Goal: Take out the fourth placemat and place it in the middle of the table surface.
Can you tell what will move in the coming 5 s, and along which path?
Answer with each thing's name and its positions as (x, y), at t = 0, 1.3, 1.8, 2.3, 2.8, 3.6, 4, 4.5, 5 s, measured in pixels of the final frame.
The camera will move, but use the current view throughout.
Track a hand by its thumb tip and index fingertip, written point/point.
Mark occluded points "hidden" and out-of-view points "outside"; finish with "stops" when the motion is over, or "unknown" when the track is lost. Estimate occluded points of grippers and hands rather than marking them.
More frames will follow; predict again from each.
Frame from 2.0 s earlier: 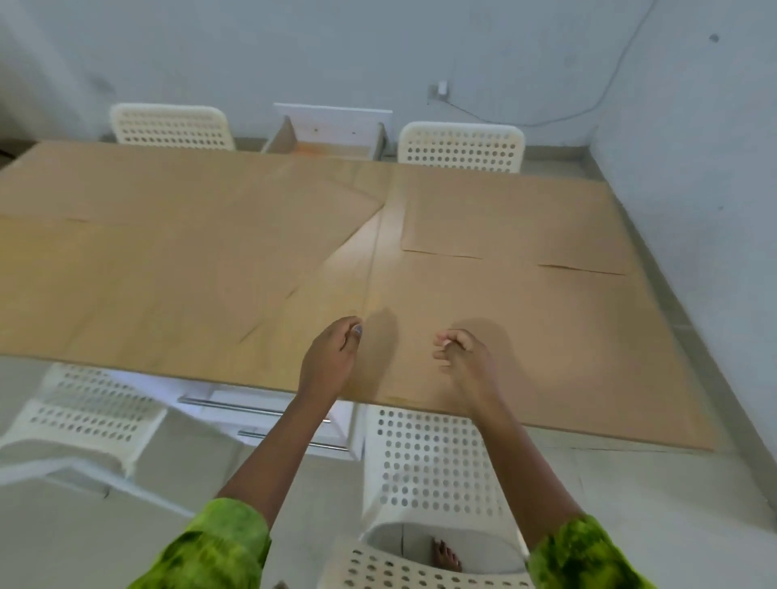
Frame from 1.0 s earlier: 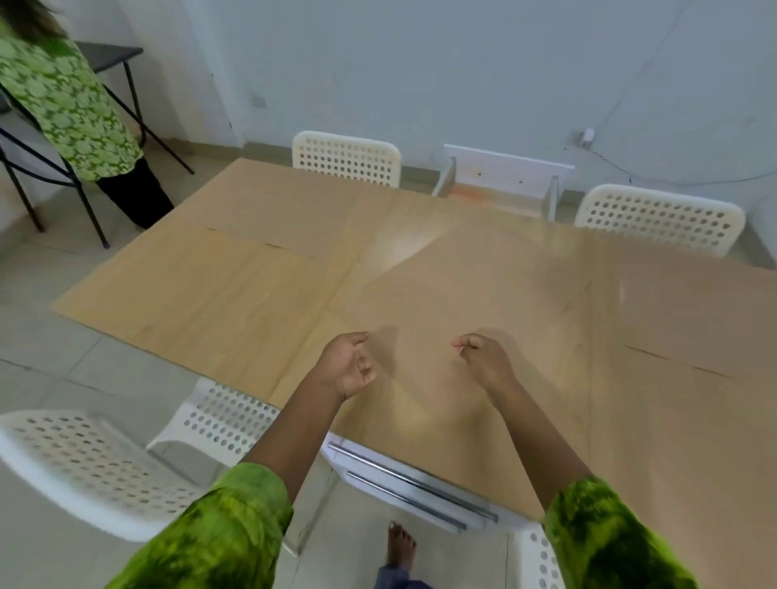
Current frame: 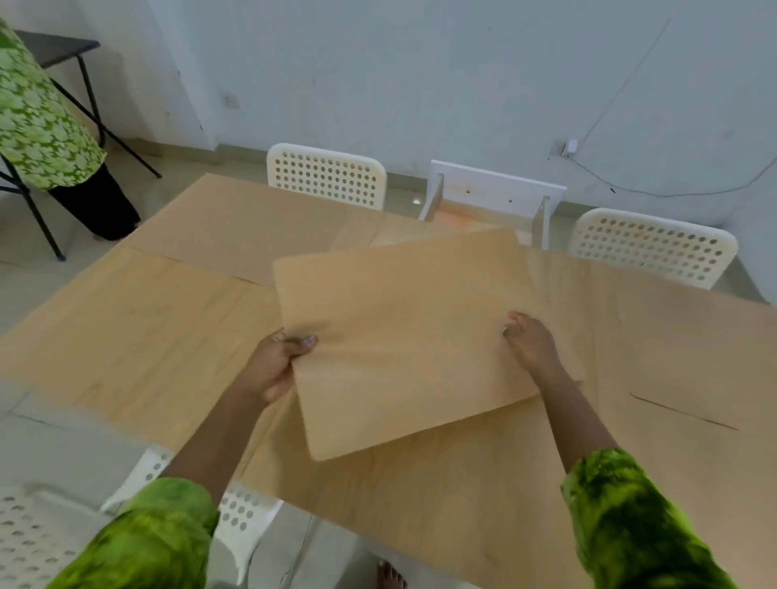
tan placemat: (415, 338) (151, 379) (164, 353) (170, 340) (172, 340) (172, 339) (165, 338) (172, 339) (172, 339)
left hand: (319, 344)/(329, 331) outside outside/(24, 309) (32, 333)/(42, 315) (42, 328)/(49, 310) (47, 327)/(49, 314) (50, 320)/(57, 304) (152, 304)/(191, 284) (136, 299)/(163, 276)
right hand: (507, 329)/(509, 317) (256, 406)/(261, 389) (230, 398)/(257, 379) (226, 398)/(258, 368) (228, 392)/(259, 370) (234, 388)/(261, 366) (225, 383)/(254, 362) (182, 304)/(213, 286) (216, 313)/(255, 300)

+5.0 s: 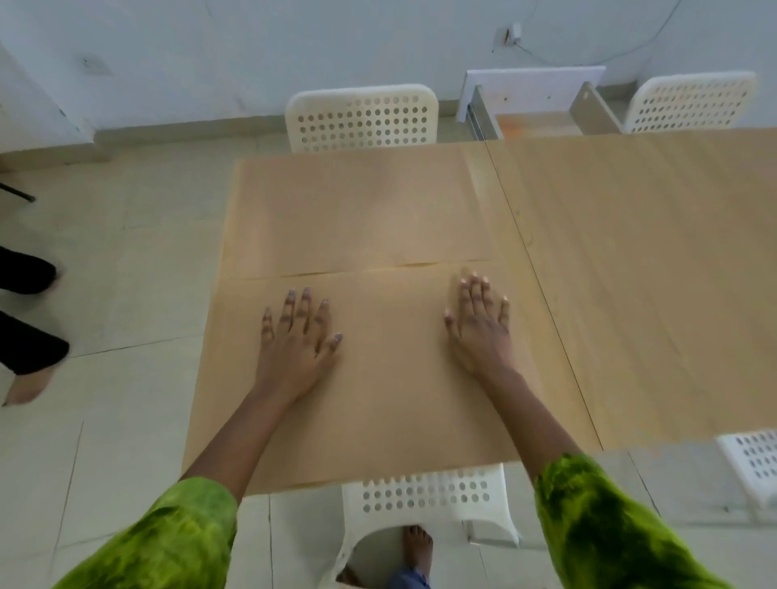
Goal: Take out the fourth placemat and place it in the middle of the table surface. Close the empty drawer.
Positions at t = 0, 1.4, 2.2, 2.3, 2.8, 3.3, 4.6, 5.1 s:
left hand: (338, 334)/(323, 297) (244, 443)/(247, 381) (109, 324)/(135, 314) (98, 304)/(125, 298) (56, 189)/(76, 188) (100, 71)/(114, 72) outside outside
right hand: (448, 309)/(467, 280) (428, 394)/(450, 354) (249, 348)/(226, 336) (232, 329)/(209, 318) (173, 224)/(148, 209) (184, 117)/(172, 105) (377, 3)/outside (450, 6)/outside

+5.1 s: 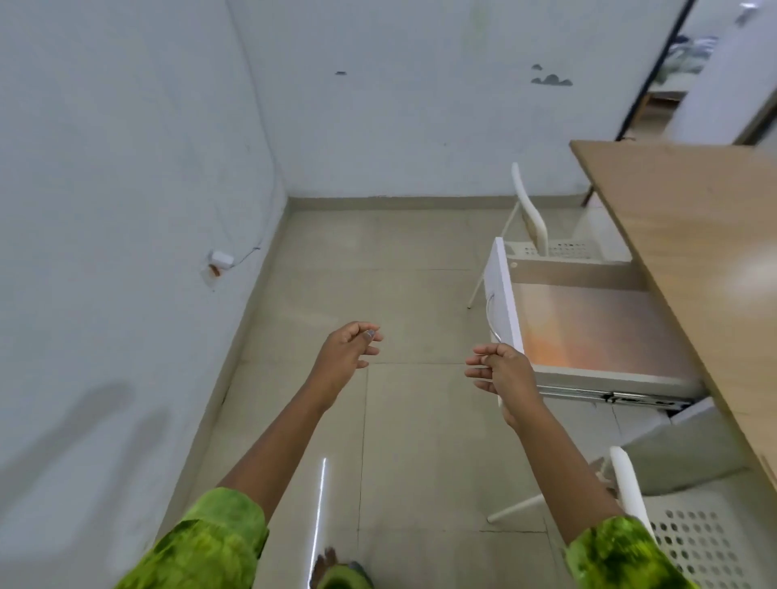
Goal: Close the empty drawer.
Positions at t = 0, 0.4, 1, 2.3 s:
white drawer: (589, 325) (589, 325) (589, 325) (610, 303)
left hand: (369, 329)/(382, 328) (400, 268)/(411, 271) (489, 245)/(491, 253) (587, 234)/(576, 258)
right hand: (489, 363)/(475, 352) (488, 326)/(479, 313) (538, 312)/(533, 302) (596, 321)/(597, 318)

